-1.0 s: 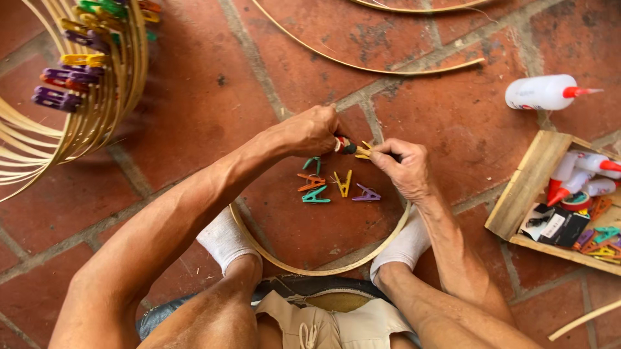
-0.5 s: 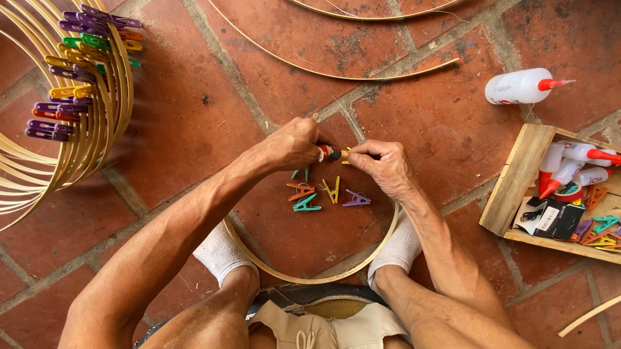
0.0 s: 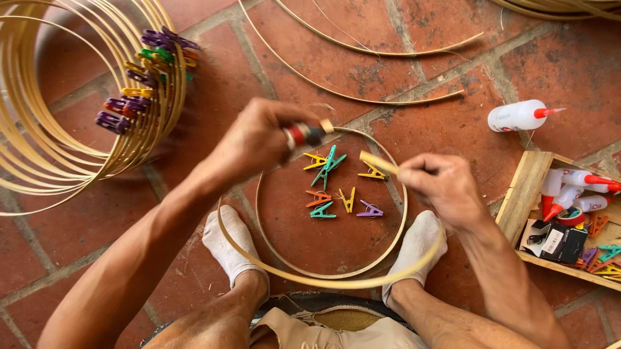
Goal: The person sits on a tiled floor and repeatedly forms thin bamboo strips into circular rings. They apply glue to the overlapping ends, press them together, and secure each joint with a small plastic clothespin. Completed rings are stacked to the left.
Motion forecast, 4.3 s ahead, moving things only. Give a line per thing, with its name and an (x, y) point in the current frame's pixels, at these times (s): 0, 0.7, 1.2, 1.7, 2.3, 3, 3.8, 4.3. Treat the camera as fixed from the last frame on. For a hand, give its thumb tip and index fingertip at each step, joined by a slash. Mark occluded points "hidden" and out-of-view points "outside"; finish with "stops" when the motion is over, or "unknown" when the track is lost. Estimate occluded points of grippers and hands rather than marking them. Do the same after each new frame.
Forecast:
bamboo strip bent into a hoop: (335, 284) (218, 217) (386, 50) outside outside (197, 9) outside outside
white glue bottle with red nozzle: (519, 115) (519, 115) (519, 115) (519, 115) (519, 115) (519, 120) (413, 156) (428, 152)
left hand: (299, 142)/(317, 135) (347, 286)/(367, 247) (362, 257)/(379, 249) (330, 187)/(330, 178) (311, 191)/(313, 162) (262, 198)/(262, 169) (319, 194)/(321, 153) (318, 195)/(330, 149)
right hand: (405, 177)/(400, 177) (399, 261)/(398, 256) (415, 240)/(420, 227) (343, 167)/(332, 144) (317, 170)/(324, 169) (500, 126)/(553, 113) (415, 184)/(416, 126) (429, 180)/(409, 140)

